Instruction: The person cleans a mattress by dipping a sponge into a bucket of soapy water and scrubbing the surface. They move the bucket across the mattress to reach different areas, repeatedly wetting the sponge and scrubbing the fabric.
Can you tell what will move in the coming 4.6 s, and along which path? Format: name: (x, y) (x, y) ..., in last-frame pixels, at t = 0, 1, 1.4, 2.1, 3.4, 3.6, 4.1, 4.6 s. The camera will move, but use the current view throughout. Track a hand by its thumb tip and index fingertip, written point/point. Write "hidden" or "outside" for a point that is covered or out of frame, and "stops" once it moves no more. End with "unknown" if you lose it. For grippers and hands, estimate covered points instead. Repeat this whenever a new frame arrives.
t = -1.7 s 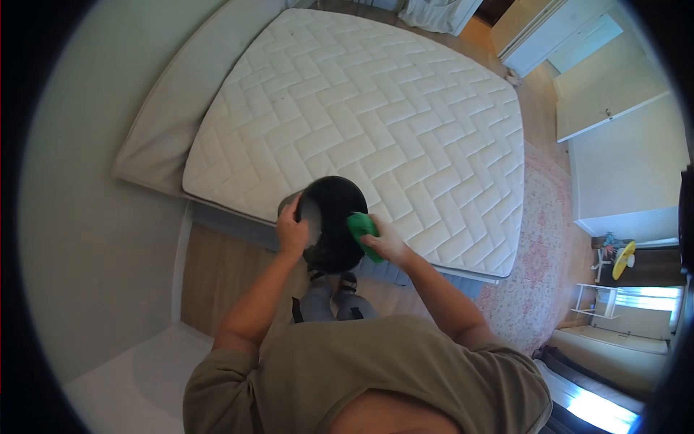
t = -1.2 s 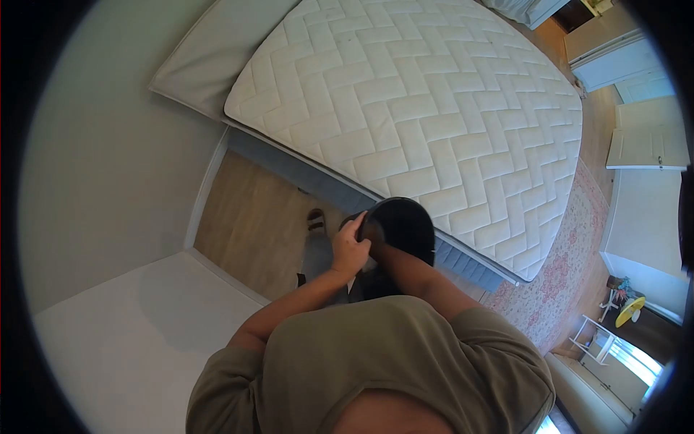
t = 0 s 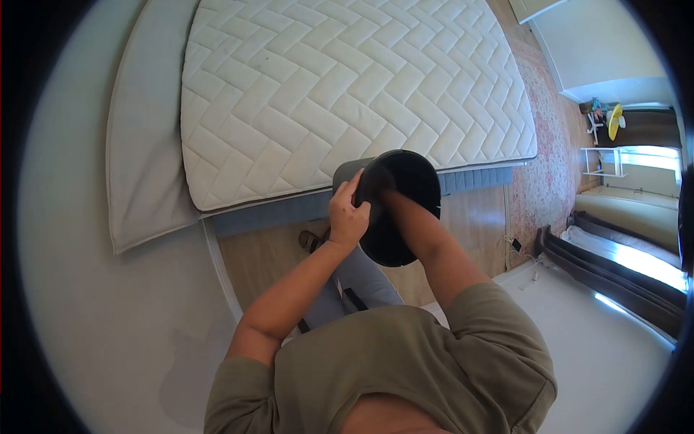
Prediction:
black plastic bucket: (390, 204) (465, 101) (458, 88) (441, 85) (435, 82) stops
green sponge: hidden (472, 81) (476, 71) (457, 68) (369, 56) (391, 38) (373, 47) (394, 32)
left hand: (363, 201)/(362, 169) (457, 80)/(453, 57) (450, 61)/(454, 49) outside unknown
right hand: (362, 178)/(362, 170) (479, 87)/(477, 83) (476, 76)/(480, 75) (451, 70)/(458, 68) (378, 54)/(385, 48) (393, 38)/(400, 35) (374, 46)/(378, 43) (387, 24)/(385, 30)

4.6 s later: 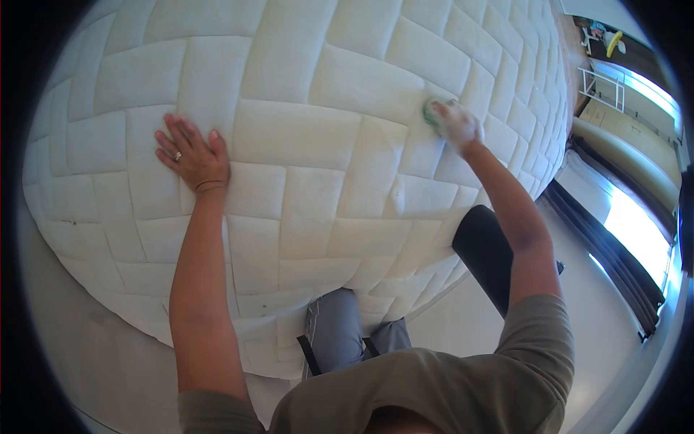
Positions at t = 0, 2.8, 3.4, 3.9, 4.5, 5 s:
green sponge: (435, 116) (403, 146) (399, 176) (323, 166) (343, 171) (256, 148)
left hand: (213, 130)/(179, 114) (212, 129)/(180, 115) (267, 264)/(248, 250) (272, 253)/(250, 241) stops
right hand: (414, 92)/(403, 93) (394, 120)/(383, 118) (391, 153)/(384, 145) (316, 168)/(317, 155) (336, 171)/(333, 151) (256, 159)/(255, 133)

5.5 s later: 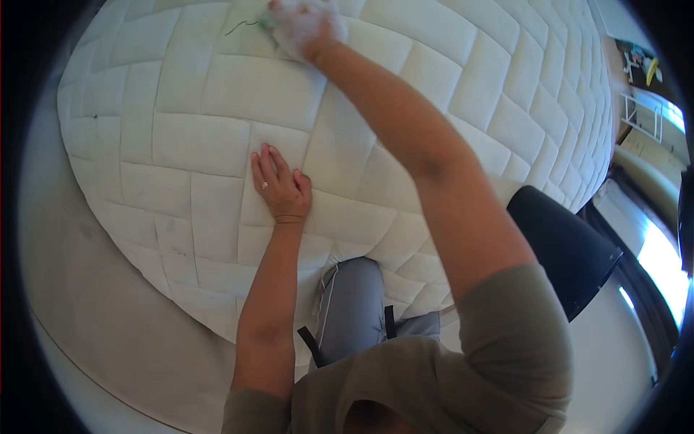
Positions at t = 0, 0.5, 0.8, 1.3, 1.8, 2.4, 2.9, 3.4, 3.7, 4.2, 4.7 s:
green sponge: (272, 23) (423, 231) (432, 242) (444, 240) (467, 255) hidden hidden hidden (596, 279) (376, 196) (378, 177)
left hand: (295, 170)/(275, 148) (297, 170)/(277, 150) (312, 232)/(301, 218) (306, 288)/(310, 281) (306, 289)/(307, 281) (396, 246)/(400, 229) (400, 228)/(397, 203) (398, 231)/(396, 207) (354, 214)/(342, 198) (279, 175)/(267, 160) (271, 171)/(251, 153)
right hand: (280, 31)/(285, 12) (424, 238)/(430, 224) (429, 248)/(441, 238) (440, 247)/(451, 242) (464, 261)/(477, 251) (577, 270)/(578, 257) (567, 265)/(567, 256) (575, 252)/(580, 244) (603, 276)/(606, 264) (388, 193)/(390, 167) (389, 176)/(400, 147)

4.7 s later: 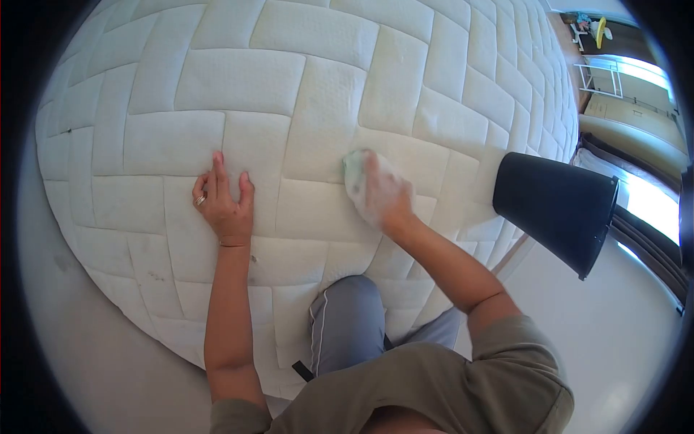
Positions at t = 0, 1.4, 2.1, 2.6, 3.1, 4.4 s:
green sponge: (355, 170) (375, 27) (376, 105) (404, 50) outside (346, 54)
left hand: (240, 175)/(218, 154) (169, 346)/(166, 345) stops
right hand: (366, 167)/(373, 135) (365, 25)/(388, 14) (383, 107)/(392, 82) (407, 61)/(417, 43) (332, 13)/outside (329, 57)/(331, 36)

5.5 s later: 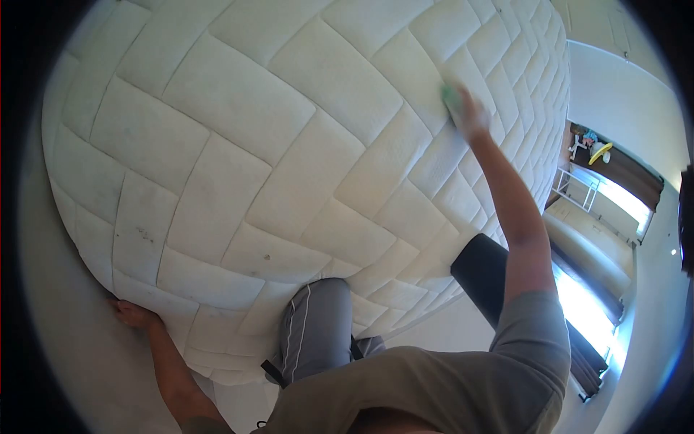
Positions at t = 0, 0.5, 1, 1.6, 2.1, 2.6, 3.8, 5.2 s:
green sponge: (452, 101) (405, 55) (280, 5) (266, 20) (239, 31) (417, 50) (430, 83) (391, 166)
right hand: (445, 97)/(451, 80) (414, 64)/(415, 42) (297, 8)/outside (278, 17)/outside (252, 16)/(260, 9) (404, 66)/(425, 54) (433, 81)/(451, 71) (398, 165)/(413, 149)

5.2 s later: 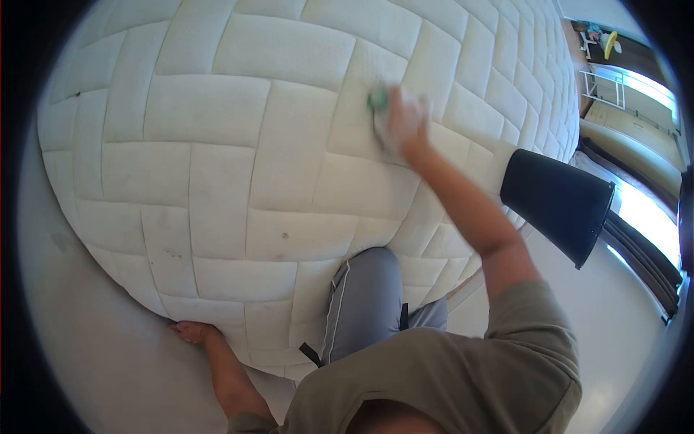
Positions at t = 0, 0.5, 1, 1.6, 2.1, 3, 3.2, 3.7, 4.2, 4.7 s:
green sponge: (380, 105) (347, 148) (342, 147) (340, 127) (340, 101) (351, 148) (405, 40) (430, 185) (437, 272) (436, 252)
left hand: (175, 324)/(169, 326) (175, 326)/(169, 330) (318, 185)/(293, 159) stops
right hand: (386, 101)/(394, 80) (356, 138)/(362, 107) (358, 131)/(349, 103) (344, 115)/(333, 111) (339, 95)/(331, 90) (345, 161)/(344, 164) (398, 53)/(391, 42) (426, 194)/(425, 182) (446, 273)/(453, 264) (436, 255)/(444, 244)

